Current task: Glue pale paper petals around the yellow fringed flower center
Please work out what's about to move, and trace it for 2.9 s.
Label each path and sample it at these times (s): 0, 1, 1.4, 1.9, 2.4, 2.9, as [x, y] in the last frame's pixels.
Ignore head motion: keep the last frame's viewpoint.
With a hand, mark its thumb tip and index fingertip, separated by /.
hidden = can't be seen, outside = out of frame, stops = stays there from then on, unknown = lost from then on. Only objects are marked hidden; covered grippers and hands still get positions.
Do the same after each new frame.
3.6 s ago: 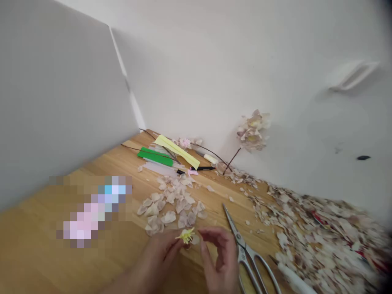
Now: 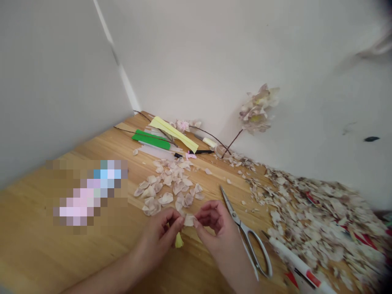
pale paper petal: [189, 220] [186, 221] [191, 220] [192, 221] [191, 221] [200, 219]
left hand: [184, 216]/[179, 231] [179, 215]/[174, 231] [188, 220]/[188, 219] [190, 224]/[190, 225] [192, 224]/[191, 226] [178, 209]/[179, 211]
right hand: [195, 220]/[201, 212] [192, 223]/[196, 217] [194, 220]/[197, 215] [194, 221]/[196, 216] [194, 221]/[197, 214] [203, 219]/[207, 209]

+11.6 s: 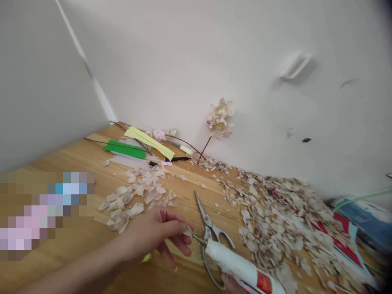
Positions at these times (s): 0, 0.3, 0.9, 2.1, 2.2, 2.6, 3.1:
yellow fringed flower center: [146, 258] [146, 258] [146, 258] [166, 234] [173, 226] [208, 214] [193, 218]
pale paper petal: [188, 231] [187, 229] [169, 216] [149, 210] [155, 208] [183, 213] [185, 223]
white hot glue gun: hidden [254, 247] [238, 224] [237, 228] stops
left hand: [192, 228]/[195, 234] [192, 223]/[194, 229] [174, 216]/[173, 207] [150, 207]/[152, 206] [157, 207]/[158, 205] [189, 213]/[185, 212] [191, 221]/[189, 222]

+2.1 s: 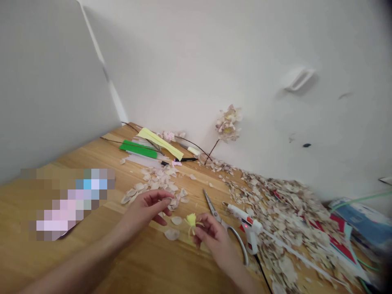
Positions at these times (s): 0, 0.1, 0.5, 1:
yellow fringed flower center: [192, 221] [199, 215] [230, 204] [216, 208]
pale paper petal: [173, 202] [179, 201] [204, 205] [205, 213]
left hand: [175, 199]/[174, 199] [182, 199]/[180, 198] [210, 204]/[204, 204] [212, 212]/[207, 213]
right hand: [194, 226]/[194, 226] [202, 219]/[203, 217] [218, 213]/[222, 208] [214, 218]/[212, 217]

